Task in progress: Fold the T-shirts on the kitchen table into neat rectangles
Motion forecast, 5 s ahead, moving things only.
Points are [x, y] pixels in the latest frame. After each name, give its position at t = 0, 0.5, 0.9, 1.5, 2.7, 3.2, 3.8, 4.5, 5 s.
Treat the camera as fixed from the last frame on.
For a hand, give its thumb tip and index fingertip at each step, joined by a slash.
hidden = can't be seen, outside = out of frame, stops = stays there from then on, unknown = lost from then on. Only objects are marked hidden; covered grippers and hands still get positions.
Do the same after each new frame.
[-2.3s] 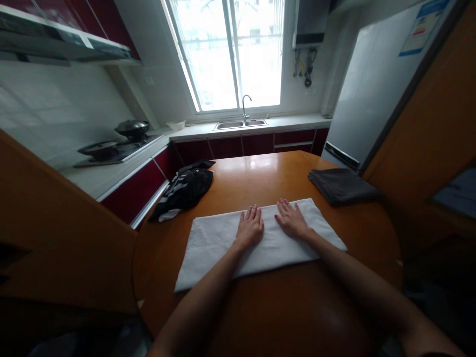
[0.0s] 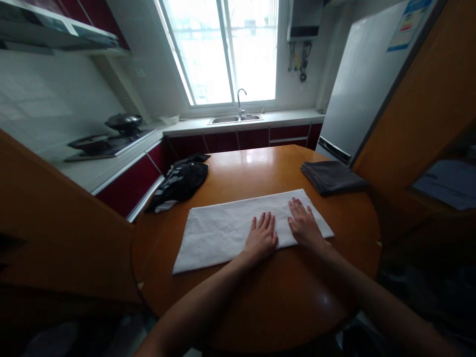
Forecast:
white T-shirt: [250, 226] [260, 227] [259, 226] [263, 228] [261, 225] [259, 226] [276, 225] [287, 219] [287, 217]
left hand: [275, 232]/[274, 216] [220, 237]/[218, 223] [221, 219]/[215, 206] [234, 214]/[230, 203] [198, 232]/[190, 232] [202, 211]/[200, 206] [258, 208]/[258, 199] [267, 228]/[268, 214] [268, 231]/[270, 218]

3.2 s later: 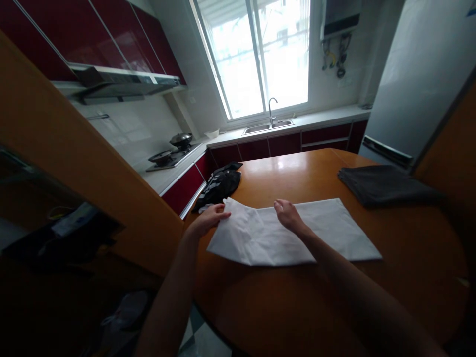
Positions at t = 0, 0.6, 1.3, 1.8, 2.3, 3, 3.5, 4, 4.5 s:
white T-shirt: [286, 234] [305, 235] [318, 229] [319, 227] [320, 229] [320, 229] [317, 230] [318, 230] [317, 225]
left hand: [233, 214]/[232, 209] [285, 215]/[285, 206] [295, 237]/[297, 222] [297, 240]/[300, 227] unknown
right hand: [274, 203]/[272, 205] [288, 214]/[288, 217] [327, 213]/[327, 204] [339, 212]/[336, 204] [351, 226]/[345, 209] [345, 209]/[346, 197] [325, 203]/[327, 193] stops

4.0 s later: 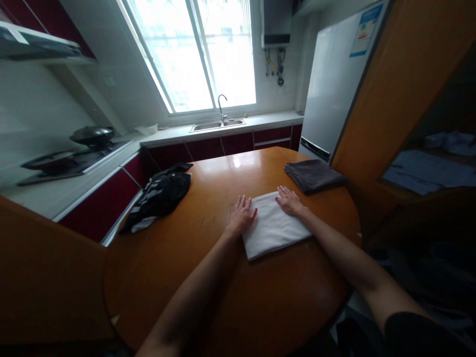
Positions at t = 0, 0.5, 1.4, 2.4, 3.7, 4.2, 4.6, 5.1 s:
white T-shirt: [273, 223] [272, 220] [275, 222] [272, 223] [274, 222] [278, 218] [303, 192] [340, 170]
left hand: [258, 211]/[255, 200] [290, 235]/[287, 218] [277, 219]/[277, 208] [263, 236]/[262, 219] [252, 226]/[258, 228] [247, 221]/[254, 221] [274, 206]/[270, 199] [305, 185]/[296, 177]
right hand: [276, 198]/[278, 189] [278, 196]/[278, 188] [290, 201]/[289, 190] [284, 209]/[284, 197] [290, 205]/[292, 204] [288, 192]/[285, 188] [293, 159]/[291, 157] [343, 135]/[336, 135]

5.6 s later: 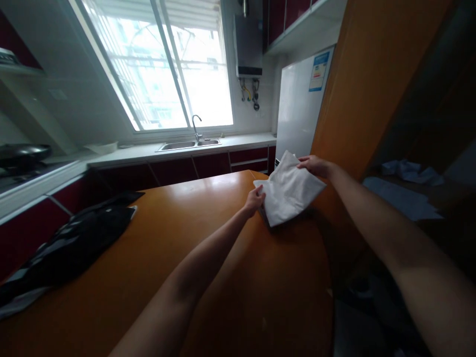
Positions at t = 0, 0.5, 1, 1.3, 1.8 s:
white T-shirt: [289, 191] [284, 200] [285, 203] [281, 204] [279, 204]
right hand: [293, 168]/[292, 164] [292, 182]/[290, 179] [296, 190]/[296, 187] [286, 187]/[287, 182] [288, 189]/[290, 183]

